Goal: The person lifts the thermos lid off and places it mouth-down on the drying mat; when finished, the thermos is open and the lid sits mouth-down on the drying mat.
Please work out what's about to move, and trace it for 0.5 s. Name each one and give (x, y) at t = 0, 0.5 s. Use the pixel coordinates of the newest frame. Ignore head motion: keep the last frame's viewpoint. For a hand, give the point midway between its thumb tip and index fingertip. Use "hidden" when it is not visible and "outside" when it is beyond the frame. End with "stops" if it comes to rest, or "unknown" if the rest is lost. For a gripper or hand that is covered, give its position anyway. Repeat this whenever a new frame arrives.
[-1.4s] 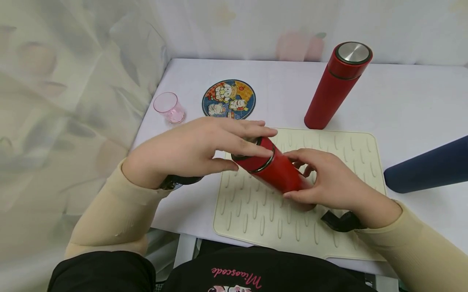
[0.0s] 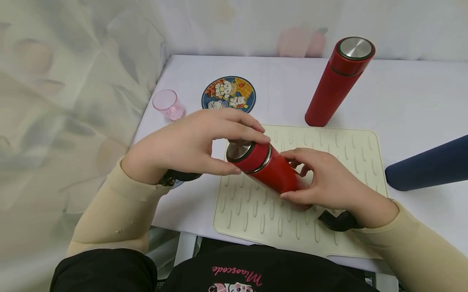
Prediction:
red thermos lid with steel top: (248, 152) (245, 142)
left hand: (248, 157) (246, 143)

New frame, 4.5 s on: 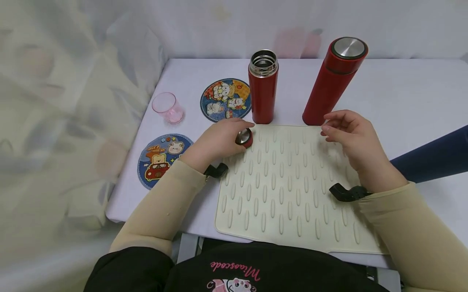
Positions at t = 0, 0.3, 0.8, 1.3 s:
left hand: (245, 137) (249, 134) (261, 152) (269, 158)
right hand: (320, 123) (328, 117) (328, 94) (326, 89)

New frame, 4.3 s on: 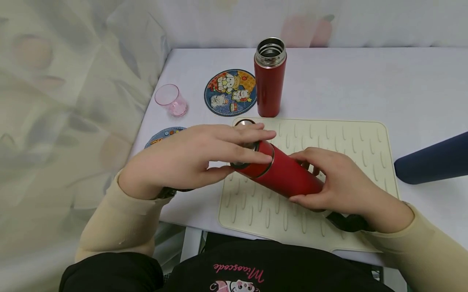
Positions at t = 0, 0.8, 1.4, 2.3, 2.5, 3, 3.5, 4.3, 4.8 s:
red thermos body: (292, 178) (292, 176) (292, 179) (292, 176) (290, 180) (293, 173) (291, 177) (292, 174) (295, 169)
red thermos lid with steel top: (254, 159) (254, 152) (249, 158) (250, 158) (247, 159) (253, 148) (248, 157) (250, 154) (246, 141)
left hand: (244, 164) (251, 157) (251, 152) (247, 160) (249, 155) (248, 160) (249, 156) (250, 155) (248, 135)
right hand: (283, 182) (285, 181) (282, 183) (284, 181) (282, 184) (286, 179) (283, 183) (287, 181) (297, 176)

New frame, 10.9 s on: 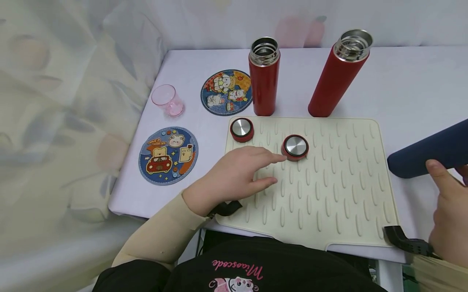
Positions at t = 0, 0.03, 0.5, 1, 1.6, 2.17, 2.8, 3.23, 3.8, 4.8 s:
navy blue thermos body: (431, 152) (431, 152) (432, 152) (400, 147) (311, 173) (306, 182) (311, 180) (306, 181) (310, 182) (306, 180)
navy thermos lid with steel top: hidden hidden hidden (449, 113) (303, 143) (274, 168) (286, 163) (276, 163) (287, 157) (274, 162)
left hand: (277, 170) (277, 170) (278, 170) (280, 156) (290, 143) (282, 173) (275, 172) (276, 165) (271, 166) (280, 166)
right hand: (454, 155) (454, 153) (451, 155) (389, 146) (308, 171) (292, 182) stops

